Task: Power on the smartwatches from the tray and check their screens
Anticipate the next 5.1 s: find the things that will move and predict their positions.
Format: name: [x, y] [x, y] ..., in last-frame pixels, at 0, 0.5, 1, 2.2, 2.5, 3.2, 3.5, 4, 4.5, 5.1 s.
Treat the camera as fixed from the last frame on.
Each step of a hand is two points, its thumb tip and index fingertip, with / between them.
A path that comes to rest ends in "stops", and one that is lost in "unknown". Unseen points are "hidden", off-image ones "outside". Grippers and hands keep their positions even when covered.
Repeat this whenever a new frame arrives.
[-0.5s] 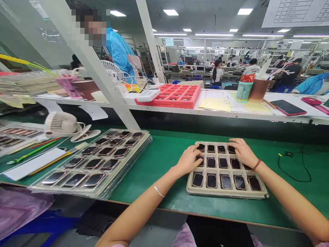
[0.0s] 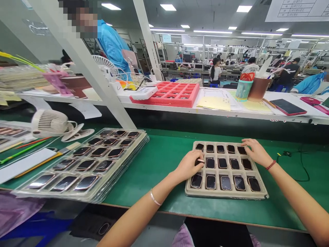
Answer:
black smartwatch with rose-gold rim: [199, 162] [211, 150] [211, 148] [215, 150] stops
black smartwatch with rose-gold rim: [242, 150] [241, 148] [225, 147] [227, 151] [229, 152] stops
left hand: [203, 163]/[203, 161] [215, 149]/[215, 146] [213, 147]/[215, 141] [217, 152]/[218, 147] [216, 149]/[217, 147] [217, 153]/[218, 149] [217, 153]/[218, 149] [216, 153]/[217, 149] [217, 150]/[217, 150] [215, 151]/[217, 149]
right hand: [245, 147]/[240, 147] [239, 149]/[241, 148] [228, 147]/[222, 140] [227, 151]/[222, 148] [228, 151]/[224, 149] [226, 152]/[223, 151] [226, 152]/[223, 151] [226, 153]/[223, 152] [227, 151]/[224, 153] [226, 153]/[223, 152]

